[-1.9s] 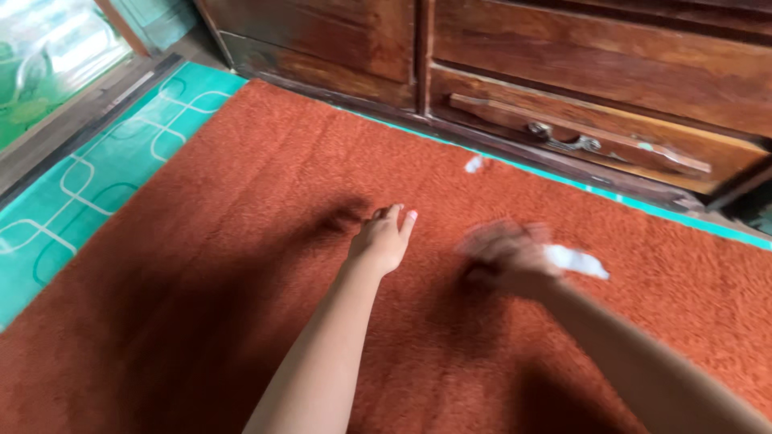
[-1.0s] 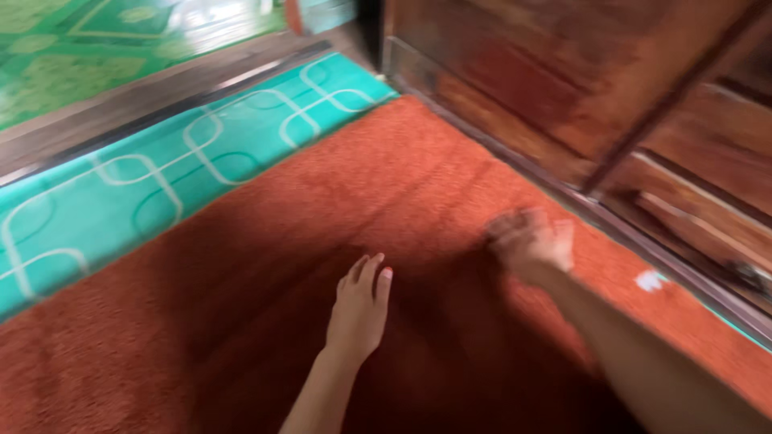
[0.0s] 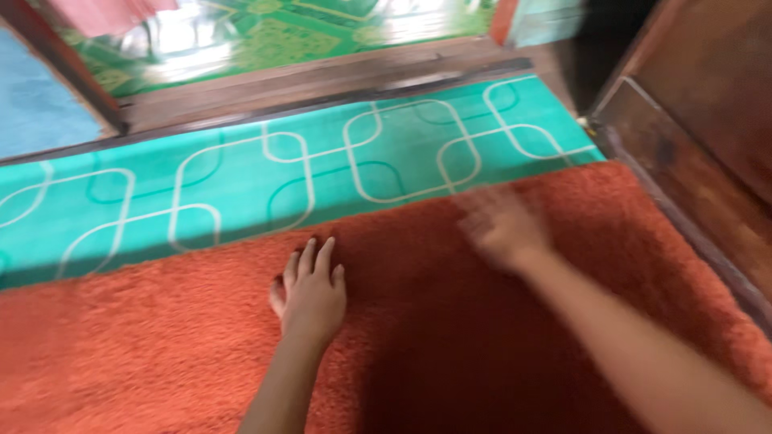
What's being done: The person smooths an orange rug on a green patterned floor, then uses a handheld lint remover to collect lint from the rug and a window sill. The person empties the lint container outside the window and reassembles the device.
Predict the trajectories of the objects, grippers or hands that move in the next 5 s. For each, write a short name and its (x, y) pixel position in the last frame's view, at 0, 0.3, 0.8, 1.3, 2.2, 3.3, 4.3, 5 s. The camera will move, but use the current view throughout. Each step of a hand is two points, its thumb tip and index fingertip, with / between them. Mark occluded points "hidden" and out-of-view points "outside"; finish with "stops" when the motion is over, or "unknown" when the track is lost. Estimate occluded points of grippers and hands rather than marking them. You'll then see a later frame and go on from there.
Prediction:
left hand: (340, 268)/(327, 239) (325, 271)/(307, 243) (314, 261)/(294, 239) (223, 321)/(202, 291) outside outside outside outside
right hand: (465, 228)/(462, 204) (393, 243)/(385, 223) (414, 246)/(411, 216) (356, 278)/(332, 249) outside outside/(62, 425) (131, 392)/(97, 377) (192, 312)/(180, 296)

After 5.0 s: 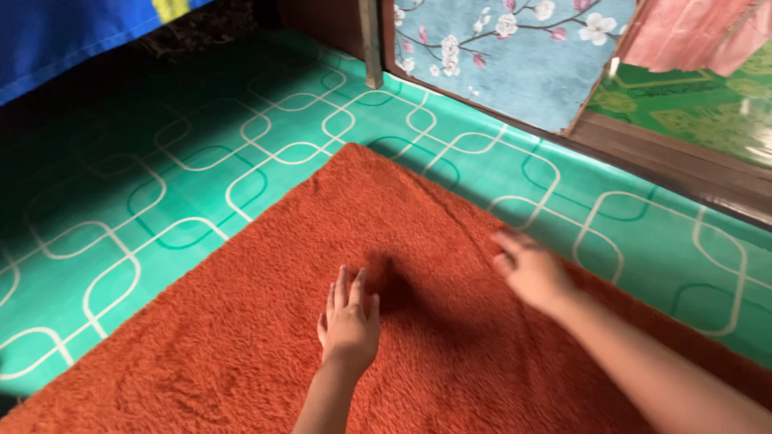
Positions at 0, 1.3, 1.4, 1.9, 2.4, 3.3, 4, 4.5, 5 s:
left hand: (375, 297)/(361, 267) (182, 320)/(169, 286) (124, 319)/(113, 282) outside outside outside outside outside outside
right hand: (500, 256)/(497, 238) (289, 265)/(285, 207) (234, 259)/(230, 197) outside outside outside (55, 426)/(77, 363) outside/(48, 411) outside

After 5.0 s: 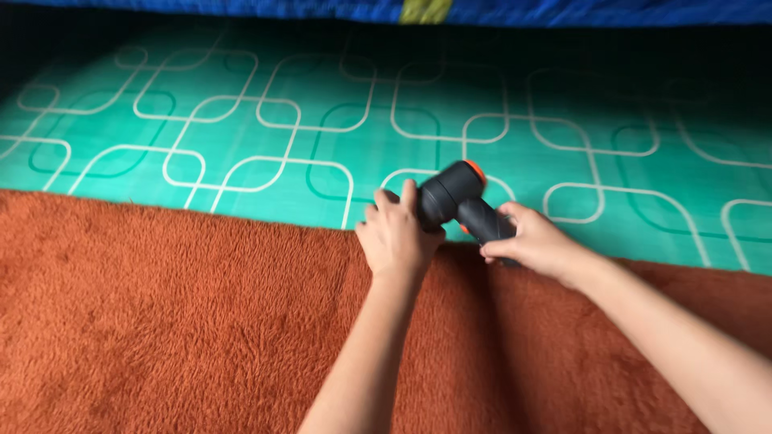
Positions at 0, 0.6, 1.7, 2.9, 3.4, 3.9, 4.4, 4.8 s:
black handheld vacuum body with orange cap: (460, 189) (571, 207) (541, 219) (529, 217) (491, 207) (479, 201) (499, 145) hidden
translucent gray dust cup: (419, 209) (488, 223) (433, 244) (412, 249) (408, 251) (407, 245) (231, 129) outside
left hand: (438, 239)/(411, 194) (514, 237)/(467, 195) (367, 204)/(401, 226) (373, 231)/(386, 228) (373, 237)/(383, 235) (365, 235)/(381, 231) (142, 115)/(174, 86) outside
right hand: (479, 248)/(481, 226) (530, 248)/(533, 251) (504, 267)/(511, 268) (522, 246)/(516, 246) (497, 220)/(496, 232) (491, 216)/(495, 217) outside/(254, 29) outside

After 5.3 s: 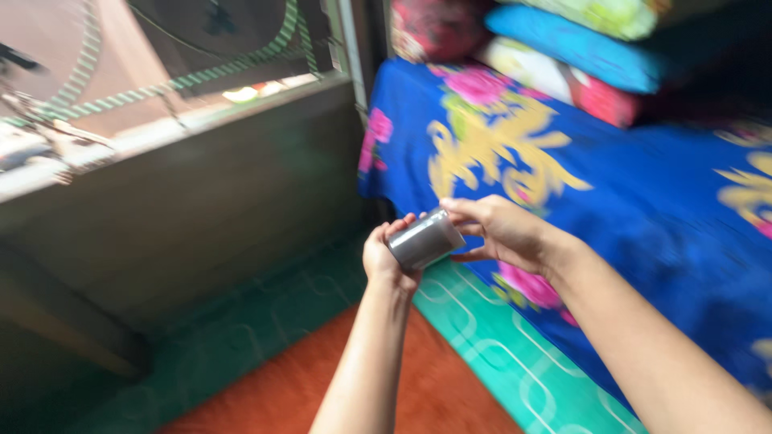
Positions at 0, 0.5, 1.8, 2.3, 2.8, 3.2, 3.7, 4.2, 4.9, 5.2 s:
translucent gray dust cup: (423, 242) (345, 180) (207, 136) (189, 124) (120, 120) (134, 117) (140, 90) (153, 87) (153, 106) (156, 101)
left hand: (386, 226)/(404, 221) (311, 179)/(325, 167) (191, 147)/(190, 133) (177, 143)/(172, 129) (111, 128)/(108, 118) (109, 117)/(107, 106) (121, 109)/(124, 91) (118, 86)/(134, 88) (139, 103)/(155, 115) (137, 99)/(154, 109)
right hand: (449, 207)/(436, 224) (355, 161)/(347, 167) (204, 119)/(207, 127) (184, 108)/(189, 115) (120, 88)/(120, 99) (127, 69)/(131, 78) (135, 71)/(141, 77) (157, 72)/(157, 76) (143, 99)/(146, 106) (141, 97)/(153, 103)

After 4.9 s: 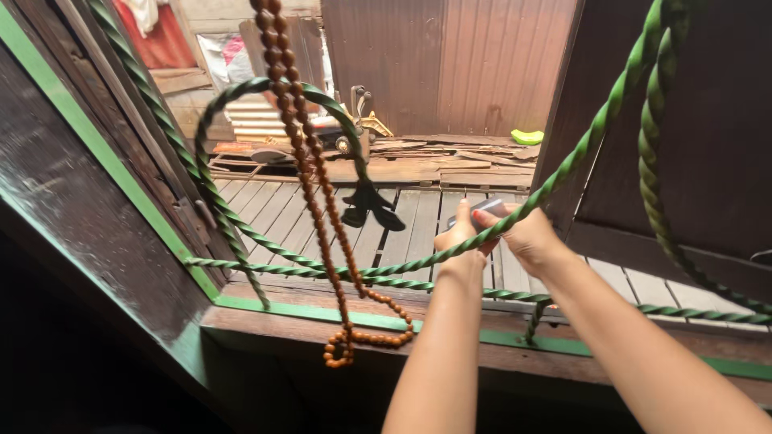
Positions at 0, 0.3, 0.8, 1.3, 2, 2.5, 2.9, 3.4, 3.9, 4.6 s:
translucent gray dust cup: (484, 215) (492, 209) (490, 199) (479, 171) (475, 195) (461, 180) (464, 178) (501, 190) (502, 211) (516, 202)
small white vacuum filter: hidden hidden (524, 204) (529, 199) (520, 204) (505, 168) (509, 176) (517, 169) (512, 181) (531, 174)
left hand: (464, 197)/(473, 215) (465, 193)/(477, 208) (463, 178)/(474, 194) (508, 170)/(478, 146) (488, 189)/(455, 170) (480, 164)/(442, 171) (487, 166)/(446, 167) (494, 165)/(463, 182) (499, 208)/(448, 209) (530, 190)/(475, 185)
right hand: (480, 213)/(478, 220) (478, 210)/(489, 217) (521, 186)/(509, 189) (512, 212)/(533, 215) (502, 215)/(527, 202) (509, 159)/(508, 185) (506, 169)/(525, 189) (534, 157)/(509, 171) (526, 167)/(521, 185) (545, 162)/(531, 183)

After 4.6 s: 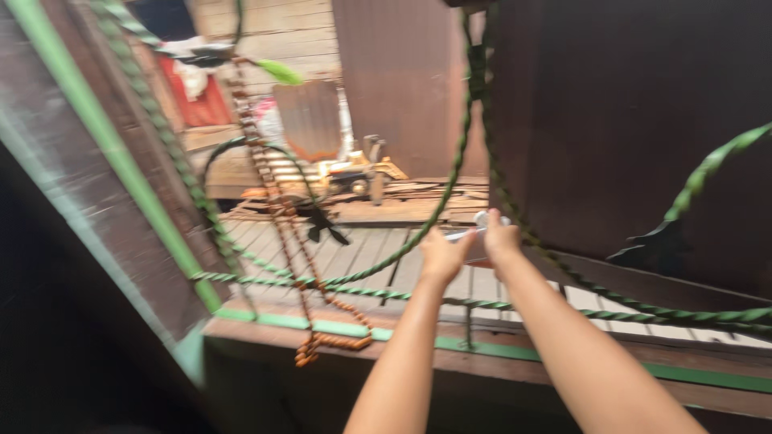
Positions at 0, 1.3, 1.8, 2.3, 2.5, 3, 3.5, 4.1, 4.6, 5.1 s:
translucent gray dust cup: (469, 244) (437, 234) (432, 245) (448, 252) (447, 261) (422, 320) (408, 302) (457, 283) (454, 291) (447, 301)
small white vacuum filter: (484, 219) (465, 222) (482, 244) (495, 252) (489, 251) (494, 297) (526, 293) (499, 289) (484, 323) hidden
left hand: (476, 234)/(435, 229) (436, 227)/(413, 230) (443, 242)/(412, 236) (461, 249)/(433, 248) (461, 257)/(436, 252) (432, 314)/(411, 306) (426, 302)/(397, 298) (466, 286)/(448, 271) (464, 295)/(445, 281) (456, 305)/(438, 290)
right hand: (491, 209)/(486, 228) (469, 209)/(467, 235) (473, 232)/(488, 247) (494, 230)/(498, 256) (492, 230)/(491, 256) (493, 275)/(493, 298) (512, 288)/(539, 288) (485, 287)/(506, 288) (476, 314)/(497, 329) (484, 328)/(491, 337)

